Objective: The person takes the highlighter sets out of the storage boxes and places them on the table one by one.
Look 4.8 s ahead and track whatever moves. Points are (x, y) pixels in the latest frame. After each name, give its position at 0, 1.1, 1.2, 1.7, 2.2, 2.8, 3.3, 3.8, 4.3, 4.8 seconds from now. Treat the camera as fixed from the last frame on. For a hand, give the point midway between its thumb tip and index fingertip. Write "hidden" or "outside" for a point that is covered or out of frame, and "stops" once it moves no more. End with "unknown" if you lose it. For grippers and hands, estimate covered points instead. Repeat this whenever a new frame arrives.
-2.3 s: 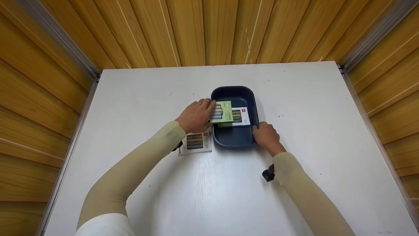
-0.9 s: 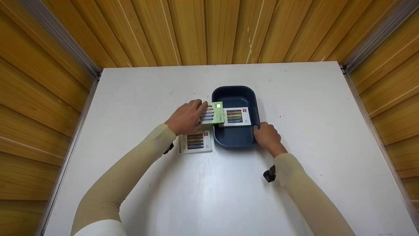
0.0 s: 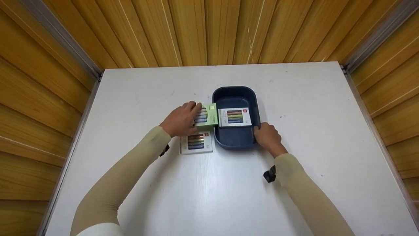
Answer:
green panda highlighter set: (202, 115) (195, 116) (195, 117) (196, 120) stops

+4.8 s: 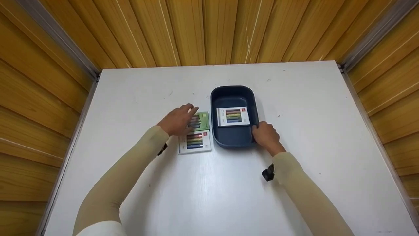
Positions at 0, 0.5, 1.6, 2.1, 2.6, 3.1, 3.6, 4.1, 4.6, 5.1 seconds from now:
left hand: (200, 120) (205, 118) (218, 117) (223, 117) (226, 117) (228, 118) (229, 118) stops

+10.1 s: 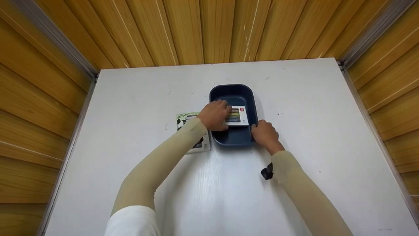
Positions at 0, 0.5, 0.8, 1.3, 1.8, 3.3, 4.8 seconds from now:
white highlighter set: (232, 116) (231, 116) (231, 115) (230, 114) (228, 113) (220, 107) (212, 102)
left hand: (231, 119) (231, 119) (231, 119) (230, 118) (229, 117) (221, 110) (213, 105)

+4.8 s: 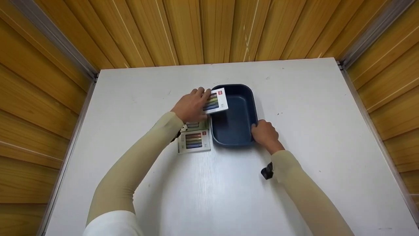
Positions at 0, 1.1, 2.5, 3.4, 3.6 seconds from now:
white highlighter set: (211, 102) (203, 100) (192, 98) stops
left hand: (213, 105) (205, 104) (194, 103) (192, 105) (192, 106)

